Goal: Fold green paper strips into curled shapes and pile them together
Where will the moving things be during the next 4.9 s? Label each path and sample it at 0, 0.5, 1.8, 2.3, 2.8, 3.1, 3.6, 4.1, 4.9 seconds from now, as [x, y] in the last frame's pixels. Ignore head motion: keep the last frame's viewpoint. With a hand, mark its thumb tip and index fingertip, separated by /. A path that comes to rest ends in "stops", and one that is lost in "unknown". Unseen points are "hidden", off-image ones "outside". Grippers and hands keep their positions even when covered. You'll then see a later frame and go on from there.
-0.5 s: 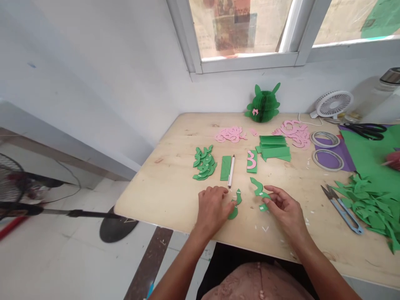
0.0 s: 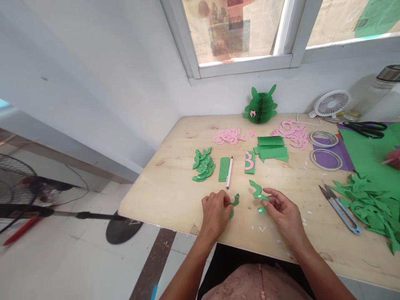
green curled paper cutout: [233, 205] [205, 169] hidden hidden hidden hidden hidden hidden hidden
green curled paper cutout: [259, 195] [259, 195] [212, 176] stops
small white paper scraps: [266, 230] [266, 230] [266, 230] [266, 230] [266, 230] [266, 230] [291, 220] [295, 228] [292, 233]
left hand: [229, 207]/[230, 205] [204, 169]/[201, 168] [205, 185]/[203, 171] [230, 209]/[230, 188] [233, 211]/[228, 191] [244, 225]/[241, 201] [293, 249]/[292, 217] [307, 257]/[304, 222] [301, 227]/[296, 207]
right hand: [262, 200]/[263, 191] [262, 200]/[263, 191] [220, 176]/[218, 169] [301, 221]/[296, 206] [331, 241]/[325, 224] [332, 244]/[325, 227] [356, 255]/[349, 235] [367, 262]/[360, 241] [330, 277]/[311, 271]

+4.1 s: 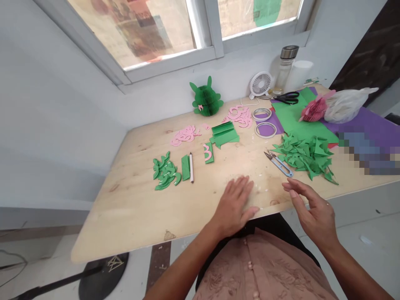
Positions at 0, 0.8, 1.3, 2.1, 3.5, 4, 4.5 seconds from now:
small white paper scraps: [256, 192] [259, 196] [271, 216] [287, 220] hidden [278, 223] [275, 228]
left hand: [259, 209]/[256, 184] [253, 188]/[250, 175] [244, 186]/[243, 172] [308, 293]/[305, 244] [300, 251]/[296, 218] [263, 241]/[266, 221] [254, 240]/[258, 225]
right hand: [292, 193]/[289, 181] [283, 215]/[272, 218] [264, 207]/[256, 207] [271, 210]/[267, 206] [291, 237]/[293, 213] [265, 206]/[261, 207] [265, 211]/[264, 209]

